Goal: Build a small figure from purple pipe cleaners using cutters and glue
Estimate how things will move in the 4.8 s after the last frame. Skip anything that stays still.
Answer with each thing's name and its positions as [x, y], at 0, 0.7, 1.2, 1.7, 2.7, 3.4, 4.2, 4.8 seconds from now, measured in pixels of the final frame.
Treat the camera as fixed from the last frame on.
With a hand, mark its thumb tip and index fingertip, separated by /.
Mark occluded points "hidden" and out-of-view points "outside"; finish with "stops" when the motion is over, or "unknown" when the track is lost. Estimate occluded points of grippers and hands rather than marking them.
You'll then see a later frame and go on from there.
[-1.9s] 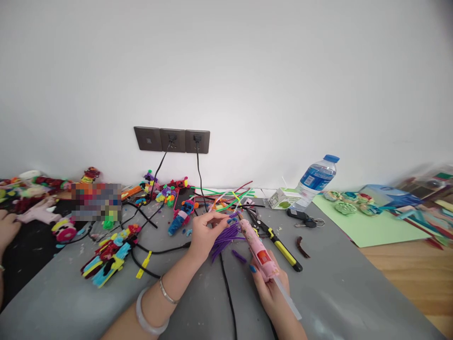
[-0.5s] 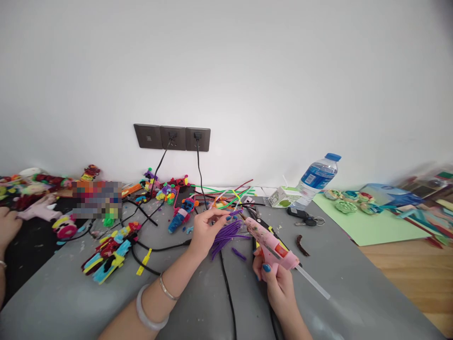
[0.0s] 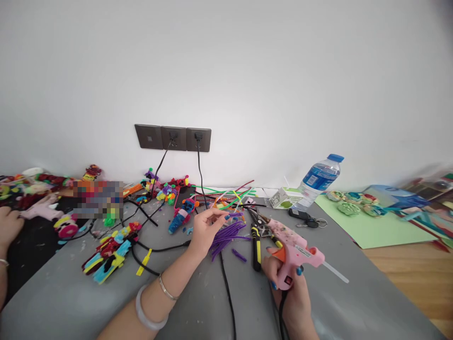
pink hot glue gun: [292, 251] [388, 286] [361, 273] [358, 272] [351, 270] stops
left hand: [226, 215]/[229, 216] [227, 215]/[228, 215] [230, 216]/[228, 218] [232, 218]/[232, 218] [220, 210]/[223, 209] [220, 212]/[224, 211] [222, 214]/[225, 213] [224, 215]/[227, 215]
right hand: [297, 264]/[272, 275] [378, 281]/[365, 275] [348, 277]/[344, 286] unknown

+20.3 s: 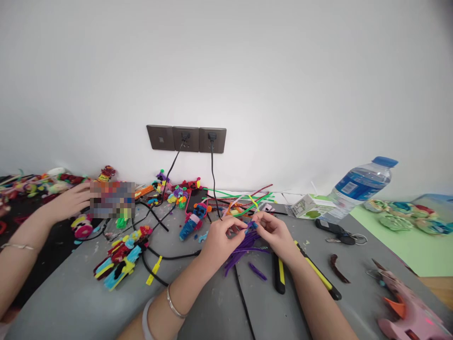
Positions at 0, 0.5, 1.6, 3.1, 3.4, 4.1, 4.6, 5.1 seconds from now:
left hand: [241, 231]/[248, 229] [241, 231]/[248, 229] [240, 230]/[247, 229] [239, 230]/[245, 229] [240, 230]/[246, 229] [240, 231]/[247, 230] [236, 226]/[242, 225] [236, 223]/[242, 220]

